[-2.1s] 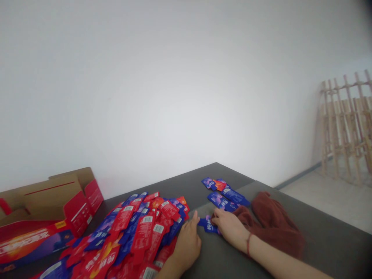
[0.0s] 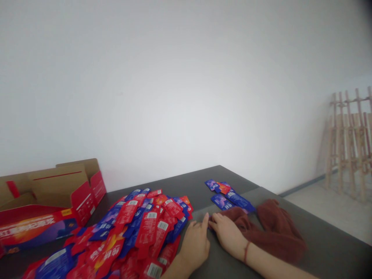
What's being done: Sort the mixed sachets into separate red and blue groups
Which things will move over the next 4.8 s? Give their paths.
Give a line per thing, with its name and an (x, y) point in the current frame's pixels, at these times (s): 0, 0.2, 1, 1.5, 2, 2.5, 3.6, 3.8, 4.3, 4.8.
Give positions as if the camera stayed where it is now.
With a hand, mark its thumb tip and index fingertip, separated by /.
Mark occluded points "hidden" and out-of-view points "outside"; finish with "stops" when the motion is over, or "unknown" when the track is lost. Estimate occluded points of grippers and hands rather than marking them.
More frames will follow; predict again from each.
blue sachet: (212, 224) (213, 224) (217, 224) (212, 232) (209, 232) (214, 228) (212, 231) (212, 231) (210, 233) (212, 229)
left hand: (205, 242)/(207, 215) (205, 242)/(207, 214) (207, 243)/(209, 219) (206, 241)/(208, 223) (206, 241)/(204, 215) (205, 240)/(206, 217) (202, 240)/(204, 215) (198, 242)/(202, 214) (196, 239)/(201, 212) (199, 238)/(202, 211)
right hand: (214, 225)/(210, 227) (221, 222)/(218, 225) (230, 220)/(224, 223) (221, 229)/(214, 233) (215, 230)/(210, 230) (226, 222)/(218, 220) (224, 229)/(214, 222) (226, 231)/(215, 223) (223, 233)/(213, 229) (209, 247)/(197, 241)

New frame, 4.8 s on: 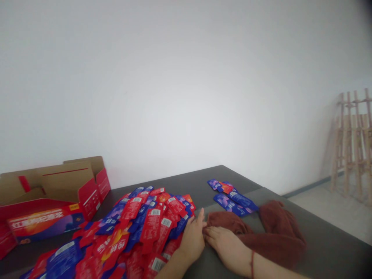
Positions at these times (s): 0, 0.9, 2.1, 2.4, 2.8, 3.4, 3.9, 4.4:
brown cloth: (273, 236) (280, 232) (283, 232) (283, 234) (280, 233) (273, 234) (276, 234) (279, 232)
blue sachet: (214, 227) (217, 221) (214, 224) (213, 223) (211, 223) (209, 222) (212, 218) (210, 223)
left hand: (202, 235)/(204, 210) (205, 226)/(207, 222) (194, 232)/(203, 227) (198, 231)/(202, 223) (199, 228)/(206, 220) (200, 226)/(207, 224) (203, 229)/(207, 222) (201, 230)/(202, 214)
right hand: (211, 245)/(199, 238) (226, 217)/(223, 220) (227, 219)/(224, 221) (229, 232)/(219, 231) (221, 225)/(217, 227) (212, 228)/(207, 229) (214, 230)/(208, 230) (218, 219)/(214, 221)

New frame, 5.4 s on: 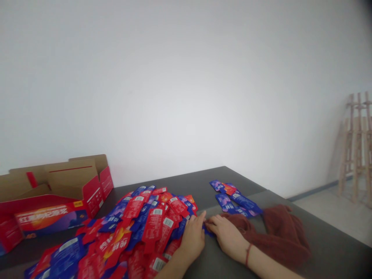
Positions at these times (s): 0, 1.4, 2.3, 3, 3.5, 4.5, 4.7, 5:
brown cloth: (278, 239) (277, 240) (287, 237) (286, 234) (284, 232) (287, 231) (285, 236) (289, 237)
blue sachet: (208, 228) (210, 223) (214, 224) (223, 219) (228, 217) (239, 213) stops
blue sachet: (228, 205) (228, 205) (228, 205) (228, 205) (228, 205) (227, 201) (224, 219) (221, 233)
blue sachet: hidden hidden hidden hidden (156, 206) (149, 209) stops
left hand: (201, 232)/(205, 213) (198, 230)/(205, 215) (202, 234)/(206, 214) (223, 233)/(219, 213) (178, 196)/(180, 196) (227, 215)/(225, 206) (219, 236)/(223, 221) (207, 246)/(211, 234)
right hand: (213, 229)/(206, 231) (210, 242)/(201, 237) (229, 223)/(220, 220) (236, 220)/(226, 207) (234, 224)/(223, 213) (240, 206)/(235, 202) (232, 215)/(230, 216) (235, 218)/(228, 216)

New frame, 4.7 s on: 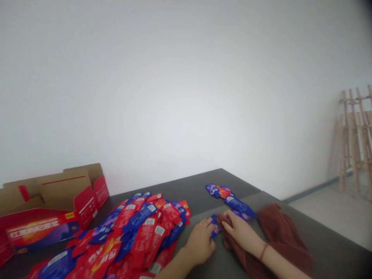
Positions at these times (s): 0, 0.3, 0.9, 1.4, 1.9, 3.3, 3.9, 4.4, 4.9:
brown cloth: (276, 239) (280, 240) (273, 245) (268, 244) (277, 240) (275, 243) (276, 241) (274, 241) (271, 240)
blue sachet: (214, 225) (208, 240) (204, 238) (205, 234) (204, 242) (205, 244) (203, 240) (202, 236) (200, 236)
left hand: (212, 242)/(217, 226) (200, 253)/(204, 241) (192, 249)/(203, 241) (194, 247)/(202, 236) (192, 243)/(200, 233) (197, 251)/(201, 228) (210, 266)/(215, 247) (195, 250)/(199, 233) (196, 247)/(200, 235)
right hand: (225, 219)/(223, 220) (228, 223)/(221, 221) (215, 251)/(209, 256) (202, 252)/(198, 257) (223, 233)/(218, 234) (217, 238)/(209, 236) (220, 241)/(214, 235) (216, 232)/(211, 225) (215, 232)/(205, 228)

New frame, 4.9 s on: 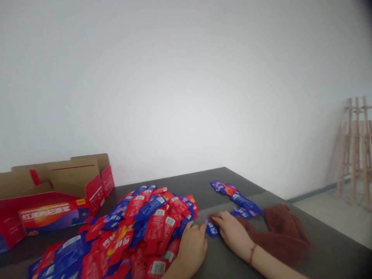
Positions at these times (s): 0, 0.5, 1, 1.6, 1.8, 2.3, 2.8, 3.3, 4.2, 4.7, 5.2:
brown cloth: (279, 237) (284, 236) (277, 237) (279, 237) (278, 237) (276, 235) (282, 236) (273, 240) (281, 238) (276, 241) (290, 242)
blue sachet: (212, 229) (218, 228) (209, 233) (209, 232) (208, 234) (206, 235) (213, 229) (209, 225) (210, 231) (213, 225) (214, 229)
left hand: (204, 240)/(207, 229) (203, 240)/(207, 227) (202, 243)/(205, 220) (205, 243)/(204, 223) (205, 244)/(204, 229) (202, 244)/(202, 222) (199, 233)/(202, 219) (194, 241)/(203, 228) (196, 243)/(204, 227) (198, 237)/(205, 227) (203, 239)/(204, 228)
right hand: (222, 227)/(212, 223) (232, 224)/(222, 219) (218, 227)/(207, 221) (219, 226)/(208, 221) (216, 227)/(207, 227) (217, 233)/(207, 232) (228, 219)/(216, 211) (207, 239)/(203, 243) (220, 226)/(214, 228) (207, 236)/(204, 239) (237, 247)/(232, 248)

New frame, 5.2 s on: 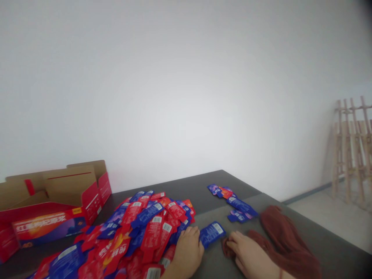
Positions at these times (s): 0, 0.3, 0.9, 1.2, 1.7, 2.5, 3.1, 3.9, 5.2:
brown cloth: (282, 244) (276, 244) (276, 244) (276, 244) (276, 244) (276, 244) (287, 251) (277, 242) (273, 239)
blue sachet: (212, 233) (216, 229) (214, 213) (214, 218) (216, 218) (212, 222) (209, 224) (223, 234) (208, 246)
blue sachet: (243, 207) (242, 207) (243, 213) (249, 212) (240, 217) (225, 225) (232, 218) (238, 219) (238, 219)
blue sachet: (214, 190) (214, 190) (214, 190) (214, 190) (214, 190) (207, 201) (203, 206) stops
red sachet: (226, 193) (226, 193) (226, 193) (226, 193) (226, 193) (226, 193) (226, 193) (218, 209) (218, 209)
blue sachet: hidden (232, 193) (232, 193) (232, 193) (232, 193) (220, 196) (221, 202) stops
blue sachet: hidden hidden (183, 207) (162, 204) (167, 220) stops
left hand: (200, 244)/(202, 233) (216, 238)/(218, 222) (185, 214)/(192, 203) (171, 216)/(172, 205) (215, 227)/(212, 211) (213, 227)/(218, 219) (203, 224)/(206, 224) (216, 242)/(218, 242) (195, 243)/(200, 222)
right hand: (234, 251)/(230, 253) (230, 211)/(231, 201) (211, 225)/(209, 211) (222, 207)/(220, 202) (221, 207)/(220, 201) (209, 209)/(209, 201) (237, 276)/(226, 273) (220, 207)/(218, 212) (210, 241)/(204, 241)

